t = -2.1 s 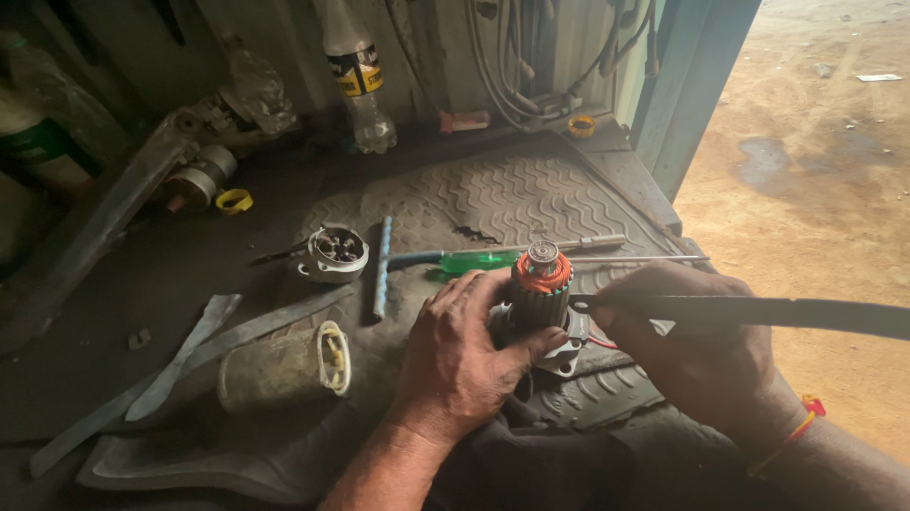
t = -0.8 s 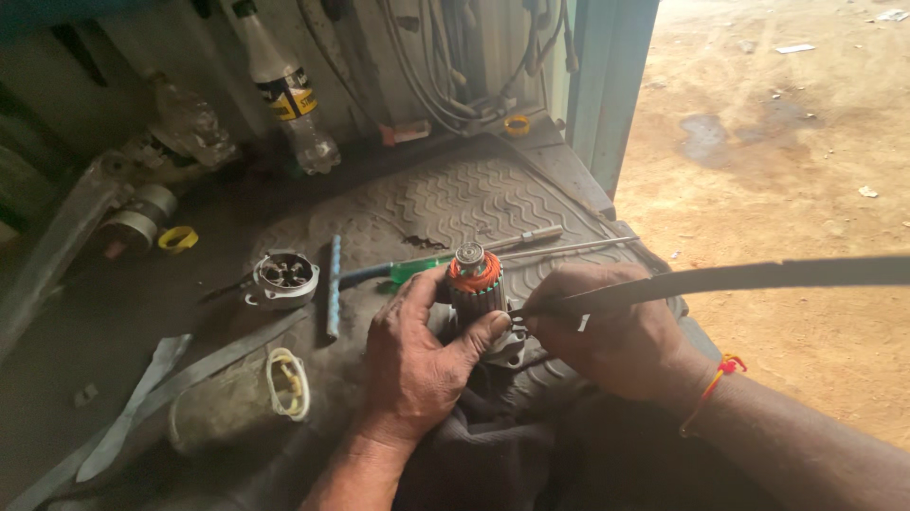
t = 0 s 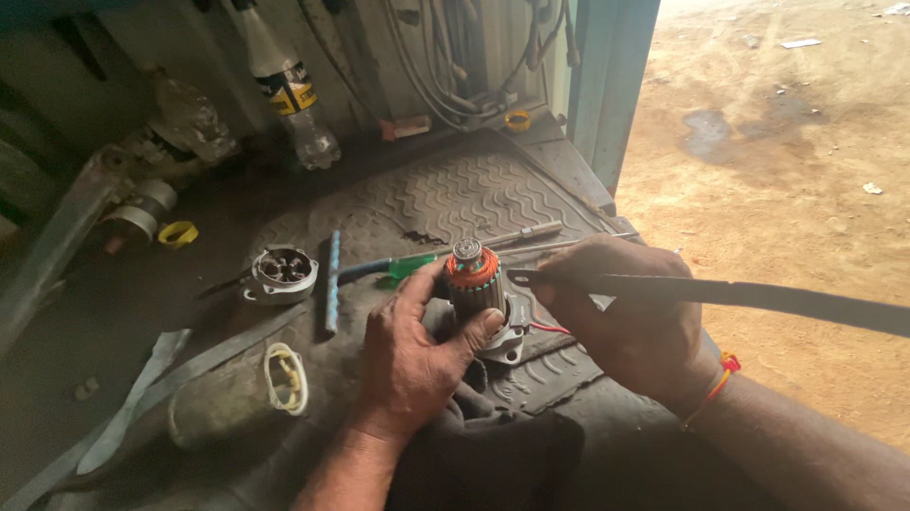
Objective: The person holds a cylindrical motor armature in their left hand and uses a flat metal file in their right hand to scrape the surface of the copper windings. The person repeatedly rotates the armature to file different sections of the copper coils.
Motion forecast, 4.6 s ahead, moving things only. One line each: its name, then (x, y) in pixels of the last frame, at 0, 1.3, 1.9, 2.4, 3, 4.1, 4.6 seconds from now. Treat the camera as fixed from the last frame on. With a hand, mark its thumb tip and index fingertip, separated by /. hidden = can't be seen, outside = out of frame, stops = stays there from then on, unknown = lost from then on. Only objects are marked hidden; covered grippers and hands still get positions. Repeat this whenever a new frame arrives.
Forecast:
long flat metal blade: (718, 292) (706, 282) (712, 272) (725, 257) (747, 220) (757, 226) (744, 269)
dark grey cloth rag: (491, 447) (491, 447) (491, 447) (491, 447) (514, 399) (362, 393) (333, 414)
left hand: (499, 314)/(465, 256) (503, 313)/(470, 261) (504, 315)/(470, 257) (432, 288)/(406, 295) (518, 418)/(494, 380) (411, 395)/(267, 300) (516, 323)/(456, 257)
right hand: (544, 287)/(545, 280) (536, 307)/(540, 300) (532, 320)/(541, 312) (546, 307)/(549, 304) (525, 395)/(517, 378) (580, 265)/(574, 271) (544, 305)/(540, 299)

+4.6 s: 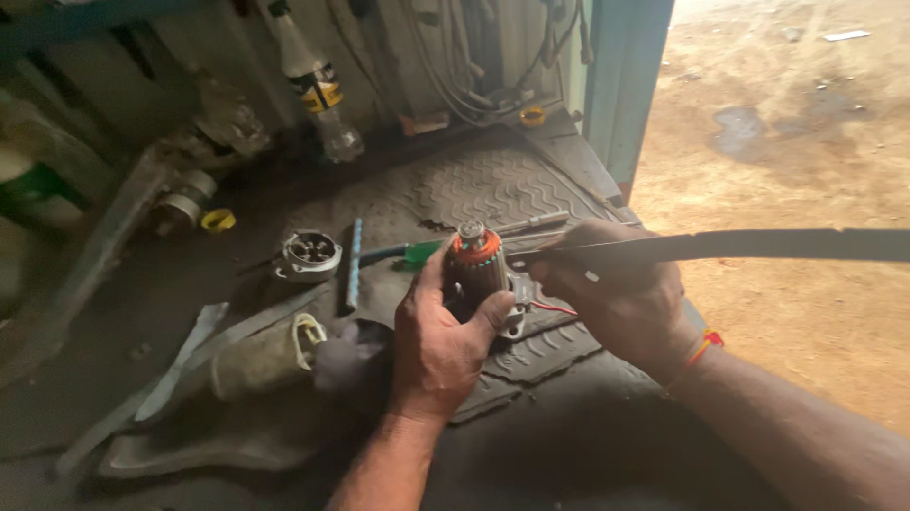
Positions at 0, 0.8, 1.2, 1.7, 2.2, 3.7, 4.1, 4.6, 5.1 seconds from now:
long flat metal blade: (718, 244) (703, 244) (702, 254) (698, 241) (697, 246) (723, 238) (718, 256) (707, 250) (700, 248)

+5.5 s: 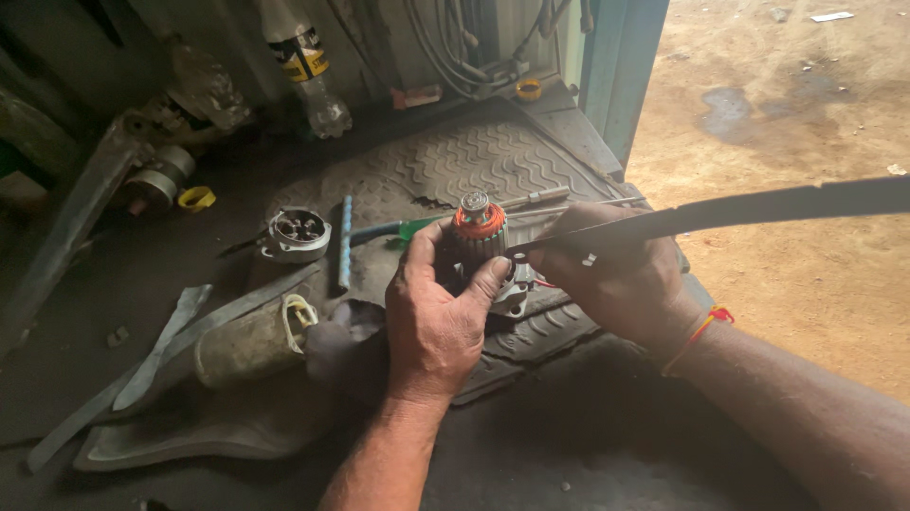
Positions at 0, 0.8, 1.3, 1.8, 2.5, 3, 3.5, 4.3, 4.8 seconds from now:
right hand: (533, 259)/(551, 254) (534, 264)/(547, 262) (535, 268)/(550, 268) (536, 268)/(556, 268) (531, 272)/(556, 272) (535, 272)/(556, 269) (539, 270)/(561, 269) (559, 248)/(549, 250) (554, 243)/(544, 246)

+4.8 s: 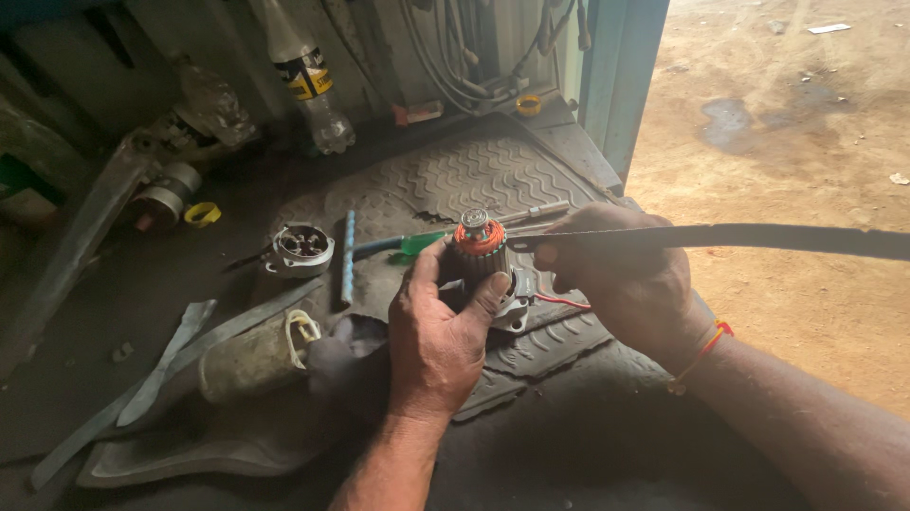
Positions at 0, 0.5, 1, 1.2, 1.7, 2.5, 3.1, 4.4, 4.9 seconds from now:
long flat metal blade: (718, 236) (717, 230) (710, 224) (710, 225) (718, 210) (747, 190) (739, 164) (715, 224) (707, 221)
dark grey cloth rag: (348, 362) (348, 362) (348, 362) (348, 362) (348, 362) (502, 308) (451, 341) (372, 345) (372, 345)
left hand: (508, 275)/(465, 237) (504, 273)/(468, 237) (503, 272)/(466, 237) (504, 273)/(467, 237) (509, 271)/(450, 224) (508, 330)/(499, 323) (421, 354)/(408, 330) (516, 271)/(471, 230) (513, 271)/(472, 234)
right hand: (552, 257)/(542, 260) (549, 260)/(541, 268) (540, 275)/(545, 279) (538, 274)/(545, 278) (543, 293)/(538, 286) (527, 335)/(505, 315) (590, 231)/(575, 240) (548, 245)/(548, 252) (540, 249)/(543, 258)

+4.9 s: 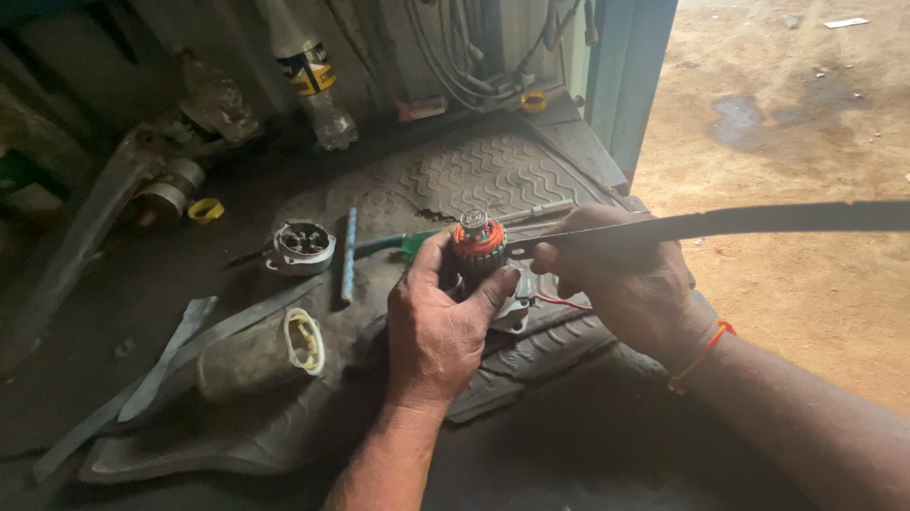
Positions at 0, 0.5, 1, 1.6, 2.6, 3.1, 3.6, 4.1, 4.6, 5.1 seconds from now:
long flat metal blade: (718, 223) (734, 207) (744, 206) (752, 217) (729, 233) (726, 229) (718, 223) (705, 228) (701, 222) (712, 218)
left hand: (518, 271)/(476, 233) (511, 274)/(477, 232) (500, 267)/(480, 231) (512, 271)/(468, 231) (510, 270)/(473, 233) (504, 271)/(469, 229) (507, 270)/(470, 230) (509, 270)/(470, 230) (516, 269)/(464, 226) (516, 272)/(464, 224)
right hand: (546, 249)/(548, 258) (544, 269)/(553, 273) (540, 283)/(547, 282) (546, 263)/(559, 262) (545, 251)/(544, 253) (539, 265)/(552, 268) (538, 285)/(544, 285) (541, 295)/(542, 290) (558, 296)/(538, 286) (541, 287)/(550, 280)

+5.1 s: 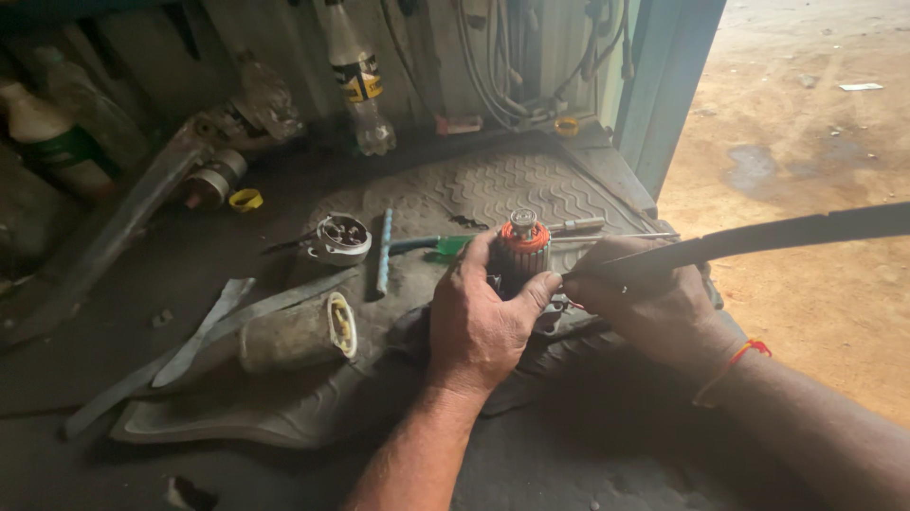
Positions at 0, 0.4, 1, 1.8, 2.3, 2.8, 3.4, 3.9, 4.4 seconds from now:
long flat metal blade: (744, 238) (756, 240) (777, 235) (801, 225) (782, 220) (789, 279) (771, 261) (770, 248) (762, 236)
left hand: (556, 274)/(509, 227) (550, 278)/(511, 225) (539, 287)/(537, 245) (541, 289)/(537, 241) (553, 282)/(531, 240) (548, 281)/(532, 236) stops
right hand: (575, 292)/(583, 288) (568, 303)/(570, 295) (571, 298)/(580, 292) (572, 292)/(590, 286) (567, 293)/(582, 289) (585, 267)/(577, 264) (579, 256)/(576, 253) (571, 276)/(576, 275) (570, 290)/(579, 288)

